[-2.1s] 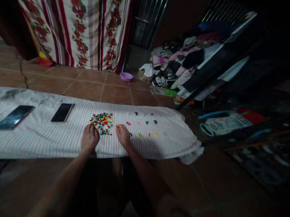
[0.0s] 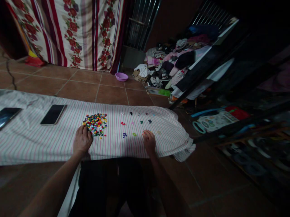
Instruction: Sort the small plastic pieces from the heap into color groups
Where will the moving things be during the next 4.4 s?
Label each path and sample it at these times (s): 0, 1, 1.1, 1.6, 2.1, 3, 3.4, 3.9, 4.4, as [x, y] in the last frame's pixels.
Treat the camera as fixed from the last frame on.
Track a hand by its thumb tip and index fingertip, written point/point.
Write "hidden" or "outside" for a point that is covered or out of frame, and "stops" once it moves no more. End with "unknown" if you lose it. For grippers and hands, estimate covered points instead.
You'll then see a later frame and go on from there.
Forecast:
dark green plastic piece: hidden hidden hidden hidden [98, 131] [109, 128] [129, 126] [144, 123] [143, 122]
left hand: [90, 134]/[92, 131] [89, 133]/[90, 126] [89, 133]/[89, 125] [89, 134]/[91, 127] [89, 133]/[91, 129] [89, 134]/[92, 131] [90, 134]/[92, 132] [90, 134]/[92, 134] [90, 134]/[92, 134]
right hand: [145, 134]/[143, 132] [86, 170]/[84, 177] [89, 169]/[87, 172] [100, 133]/[96, 132] [99, 132]/[96, 132] [109, 130]/[108, 128] [129, 128]/[128, 126] [145, 125]/[144, 123] [145, 124]/[142, 122]

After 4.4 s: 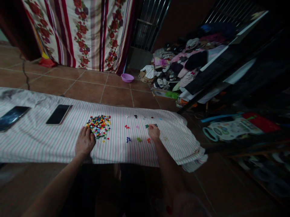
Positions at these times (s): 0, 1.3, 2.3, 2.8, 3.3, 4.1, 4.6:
pink plastic piece: hidden hidden [102, 122] [110, 123] [139, 126] [139, 126] hidden
left hand: [92, 137]/[94, 136] [89, 135]/[90, 127] stops
right hand: [150, 128]/[147, 126] [106, 128]/[103, 128] [102, 123]/[101, 123] [111, 124]/[110, 124] [140, 126]/[139, 125] [141, 127]/[139, 126] [138, 126]/[135, 124]

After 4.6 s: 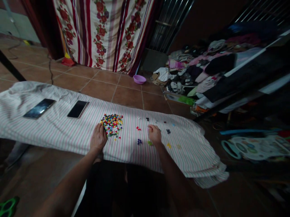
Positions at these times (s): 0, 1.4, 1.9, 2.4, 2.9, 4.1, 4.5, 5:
dark green plastic piece: hidden [112, 133] [117, 132] [146, 132] [161, 133] hidden hidden hidden
left hand: [104, 132]/[105, 125] [104, 131]/[105, 126] [104, 132]/[105, 126] [105, 133]/[106, 127] [106, 134]/[107, 130] [103, 132]/[104, 125] stops
right hand: [150, 129]/[147, 126] [113, 135]/[111, 134] [119, 134]/[116, 133] [147, 134]/[144, 132] [163, 135]/[161, 132] [146, 130]/[144, 128] [117, 136]/[115, 134] [112, 136]/[111, 134]

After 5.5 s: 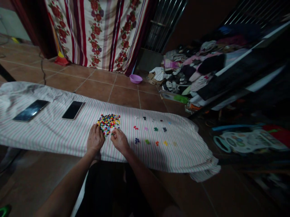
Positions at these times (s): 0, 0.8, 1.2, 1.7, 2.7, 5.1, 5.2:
dark green plastic piece: [112, 134] [149, 130] [157, 131] [156, 130] hidden hidden hidden
right hand: [114, 136]/[111, 134] [150, 131]/[148, 130] [158, 134]/[156, 132] [157, 133]/[156, 133] [115, 138]/[112, 137] unknown

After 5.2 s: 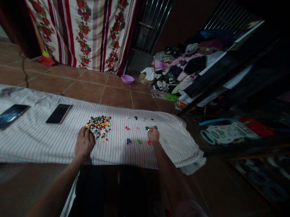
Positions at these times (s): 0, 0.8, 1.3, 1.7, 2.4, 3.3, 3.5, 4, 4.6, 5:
red plastic piece: [107, 139] [107, 139] [107, 139] [107, 139] [128, 128] [128, 127] [128, 128] hidden hidden hidden

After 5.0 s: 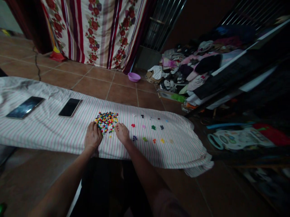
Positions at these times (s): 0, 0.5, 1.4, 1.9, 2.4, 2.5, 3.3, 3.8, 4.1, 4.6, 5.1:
lime green plastic piece: [116, 126] [116, 127] [145, 137] [146, 139] [145, 139] [145, 140] hidden hidden hidden hidden hidden
yellow plastic piece: hidden hidden hidden hidden hidden hidden hidden hidden [113, 131] [123, 130] [144, 133]
right hand: [117, 128]/[116, 128] [117, 129]/[115, 128] [146, 136]/[144, 137] [149, 141]/[145, 137] [144, 140]/[142, 139] [144, 140]/[142, 138] [134, 135]/[131, 133] [115, 132]/[111, 130] [114, 132]/[112, 131] [124, 133]/[122, 130] [145, 135]/[142, 133]

